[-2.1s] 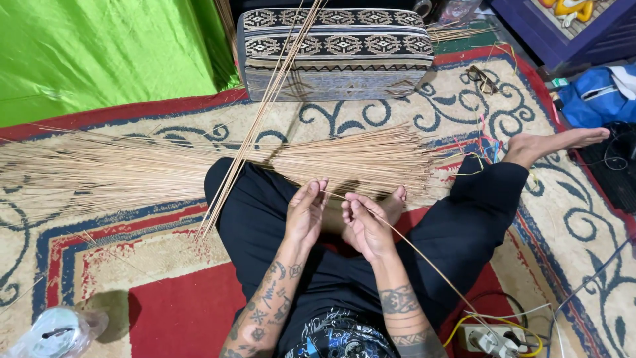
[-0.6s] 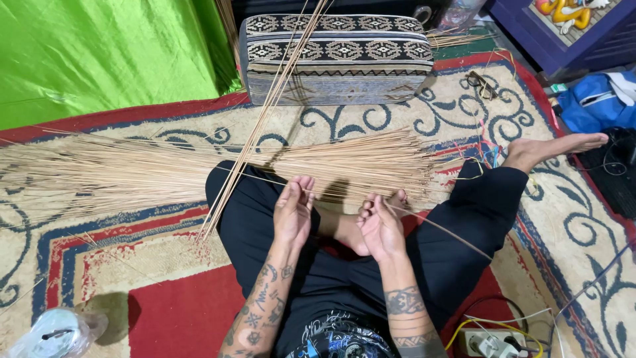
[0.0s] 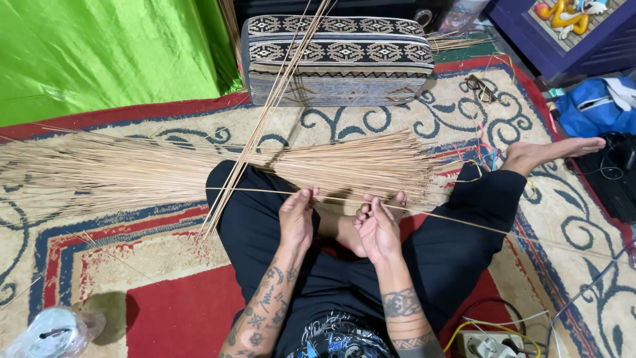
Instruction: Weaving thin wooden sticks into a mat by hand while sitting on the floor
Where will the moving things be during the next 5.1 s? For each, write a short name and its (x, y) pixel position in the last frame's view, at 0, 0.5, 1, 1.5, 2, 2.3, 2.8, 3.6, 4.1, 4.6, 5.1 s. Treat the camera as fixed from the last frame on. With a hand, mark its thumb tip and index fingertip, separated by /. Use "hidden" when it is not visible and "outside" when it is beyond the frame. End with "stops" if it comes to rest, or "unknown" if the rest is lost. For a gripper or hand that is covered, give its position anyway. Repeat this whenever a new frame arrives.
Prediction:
thin wooden stick: (373, 204) (364, 202) (366, 202) (361, 206) (338, 204) (337, 203) (258, 187) (218, 190) (240, 184) (239, 183) (224, 178)
left hand: (307, 191)/(309, 187) (298, 187)/(301, 184) (336, 200)/(335, 185) (335, 201)/(340, 191) (319, 195)/(324, 185) (305, 193)/(306, 191) (251, 180)/(254, 179) (204, 184)/(212, 186) (256, 182)/(259, 174) (285, 192)/(285, 187) (296, 197)/(291, 197)
right hand: (376, 200)/(365, 196) (382, 197)/(371, 194) (375, 199)/(364, 194) (362, 201)/(351, 199) (355, 205)/(344, 202) (369, 202)/(356, 201) (378, 211)/(414, 196) (371, 209)/(376, 234) (350, 210)/(346, 209) (359, 209)/(353, 205) (348, 213)/(343, 211)

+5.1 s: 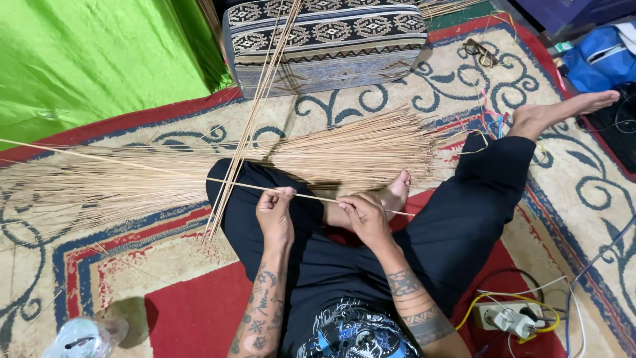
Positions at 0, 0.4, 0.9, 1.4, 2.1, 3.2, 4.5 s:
small bunch of thin wooden sticks: (252, 110) (252, 110) (252, 110) (252, 110) (252, 110) (252, 110) (240, 106)
thin wooden stick: (214, 180) (210, 168) (444, 114) (435, 187) (449, 186) (406, 110) hidden
left hand: (291, 190)/(286, 191) (292, 189)/(288, 182) (348, 220)/(356, 213) (266, 190)/(264, 184) (280, 199)/(280, 193) (298, 234)/(310, 240) (237, 149)/(216, 146)
right hand: (342, 202)/(337, 200) (343, 206)/(335, 202) (372, 189)/(372, 183) (377, 189)/(375, 181) (377, 189)/(367, 180) (404, 111)/(397, 105) (329, 197)/(326, 196)

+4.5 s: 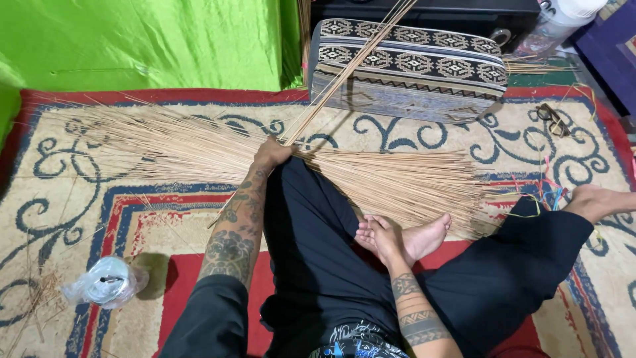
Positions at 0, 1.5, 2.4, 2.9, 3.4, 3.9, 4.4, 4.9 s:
small bunch of thin wooden sticks: (313, 109) (359, 108) (434, 115) (420, 129) (460, 132) (475, 131) (483, 145) (500, 171)
left hand: (297, 148)/(277, 139) (308, 209)/(305, 193) (375, 195)/(381, 199) (375, 249)/(375, 242) (405, 272)/(404, 242) (362, 220)/(363, 197) (347, 184)/(352, 178) (347, 179)/(349, 179)
right hand: (369, 218)/(365, 216) (386, 213)/(385, 211) (385, 188)/(375, 177) (376, 196)/(367, 190) (418, 190)/(415, 181) (480, 236)/(485, 238) (502, 246)/(505, 254) (469, 239)/(522, 228)

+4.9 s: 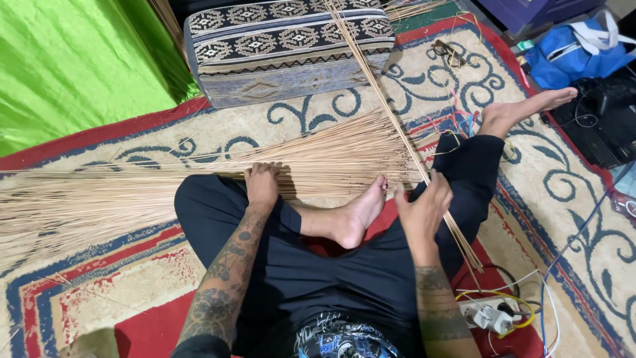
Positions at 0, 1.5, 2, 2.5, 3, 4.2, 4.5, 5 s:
small bunch of thin wooden sticks: (397, 124) (380, 134) stops
thin wooden stick: hidden (420, 209) (434, 224) (418, 240) (382, 217) (213, 239) (400, 115) (405, 210)
left hand: (275, 175)/(278, 174) (243, 230)/(247, 222) (245, 221)/(224, 209) (268, 216)/(273, 205) (156, 236)/(154, 228) (94, 250)/(97, 243) (173, 217)/(179, 203) (286, 226)/(289, 204)
right hand: (399, 195)/(436, 169) (426, 198)/(411, 202) (370, 210)/(354, 212) (345, 220)/(331, 223) (441, 207)/(426, 208) (362, 221)/(358, 207) (369, 205)/(361, 201) (316, 220)/(313, 213)

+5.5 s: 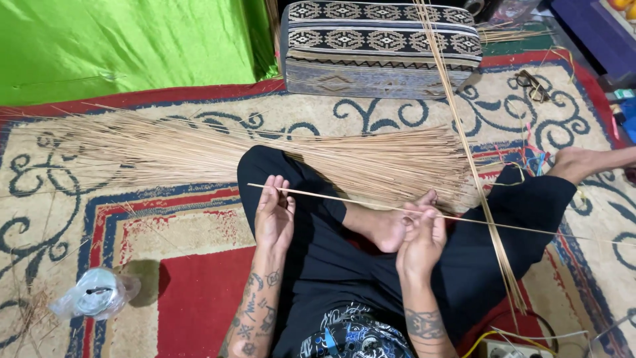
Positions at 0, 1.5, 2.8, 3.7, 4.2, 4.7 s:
thin wooden stick: (437, 216) (449, 217) (468, 117) (464, 118) (470, 167) (470, 167)
thin wooden stick: hidden hidden hidden (267, 147) (251, 152) (239, 179)
left hand: (273, 189)/(273, 177) (239, 188)/(240, 184) (337, 181)/(338, 164) (332, 169)/(337, 166) (328, 175)/(332, 173) (278, 169)/(294, 159)
right hand: (432, 211)/(421, 207) (490, 220)/(487, 219) (478, 234)/(481, 222) (471, 220)/(479, 216) (395, 234)/(395, 226) (399, 232)/(399, 224)

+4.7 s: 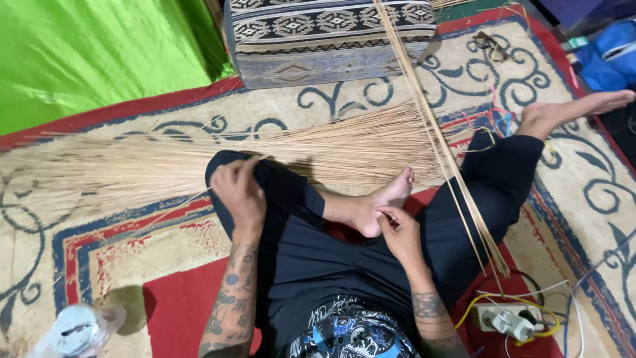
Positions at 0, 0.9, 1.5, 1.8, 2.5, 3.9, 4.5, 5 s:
thin wooden stick: (204, 192) (399, 199) (330, 183) (326, 177) (374, 214) (159, 123) (520, 203) (432, 210)
left hand: (244, 174)/(258, 162) (276, 178)/(285, 165) (235, 163)/(233, 162) (230, 164)/(229, 155) (309, 192)/(312, 192) (334, 203)/(335, 200) (352, 223)/(354, 220) (261, 190)/(263, 183)
right hand: (379, 217)/(378, 209) (522, 220)/(491, 233) (537, 219)/(516, 222) (522, 225)/(546, 226) (409, 212)/(393, 210) (363, 229)/(354, 218) (372, 217)/(370, 211) (425, 207)/(418, 198)

